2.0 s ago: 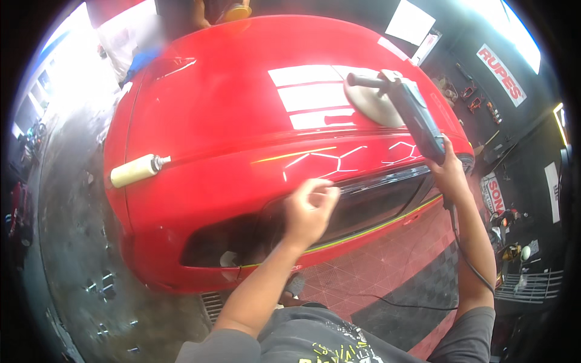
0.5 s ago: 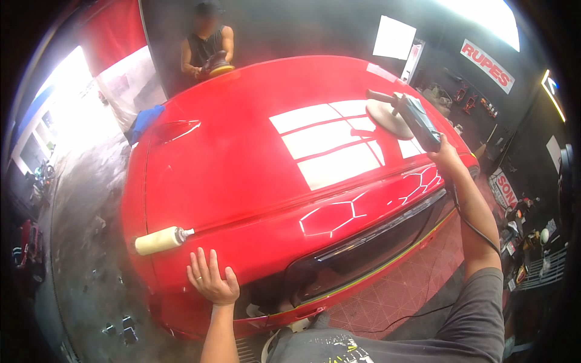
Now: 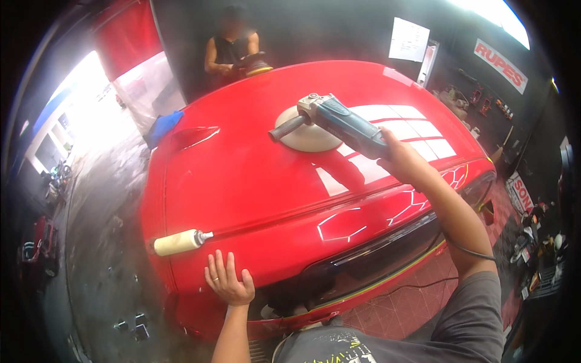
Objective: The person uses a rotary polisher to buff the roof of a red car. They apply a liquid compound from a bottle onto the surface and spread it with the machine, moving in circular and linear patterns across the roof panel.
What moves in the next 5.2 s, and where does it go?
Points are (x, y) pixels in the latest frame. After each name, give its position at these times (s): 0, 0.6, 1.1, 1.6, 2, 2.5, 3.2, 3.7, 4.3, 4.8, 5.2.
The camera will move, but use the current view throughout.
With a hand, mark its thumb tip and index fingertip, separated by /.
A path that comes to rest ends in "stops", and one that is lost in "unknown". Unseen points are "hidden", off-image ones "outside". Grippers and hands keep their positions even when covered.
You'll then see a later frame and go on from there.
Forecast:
teal rotary polisher: (329, 122) (413, 115) (367, 138) (344, 162) (439, 151) (353, 169) (412, 137) (351, 124) (314, 108) (406, 99) (339, 85)
right hand: (383, 162)/(383, 128) (435, 153)/(445, 129) (414, 184)/(418, 151) (403, 210)/(403, 174) (457, 198)/(471, 173) (406, 221)/(412, 181) (439, 180)/(451, 153) (394, 165)/(398, 132) (357, 138)/(356, 113) (424, 125)/(433, 108) (371, 110)/(373, 91)

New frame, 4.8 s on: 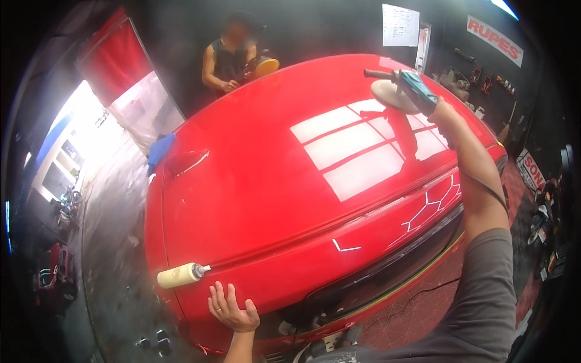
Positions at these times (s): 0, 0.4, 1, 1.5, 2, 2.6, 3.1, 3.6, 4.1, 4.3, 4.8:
teal rotary polisher: (408, 91) (332, 85) (248, 125) (382, 103) (343, 126) (373, 130) (412, 142) (288, 194) (441, 134) (434, 130) (295, 185)
right hand: (430, 118)/(437, 97) (370, 109)/(370, 86) (305, 134)/(293, 111) (425, 136)/(423, 108) (402, 165)/(401, 127) (428, 174)/(429, 137) (455, 193)/(462, 157) (378, 230)/(366, 186) (472, 180)/(481, 150) (465, 177)/(473, 146) (377, 219)/(370, 180)

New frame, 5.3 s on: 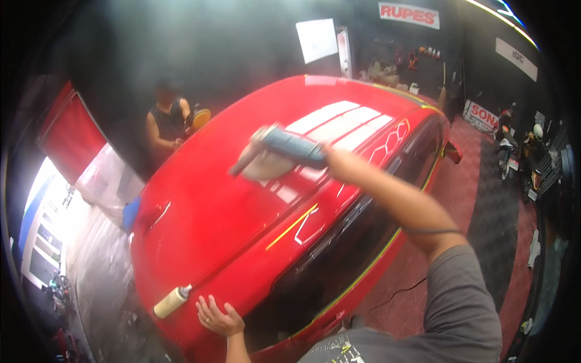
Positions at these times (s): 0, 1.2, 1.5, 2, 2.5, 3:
teal rotary polisher: (281, 151) (223, 215) (253, 237) (215, 326) (439, 237) (543, 232)
left hand: (226, 304)/(209, 297) (215, 217)/(235, 208) (251, 250)/(267, 229) outside/(228, 293) (442, 343)/(443, 250) (266, 290)/(255, 280)
right hand: (331, 166)/(321, 149) (259, 252)/(253, 217) (296, 283)/(308, 253) outside/(309, 315) (369, 329)/(374, 318) (504, 247)/(505, 239)

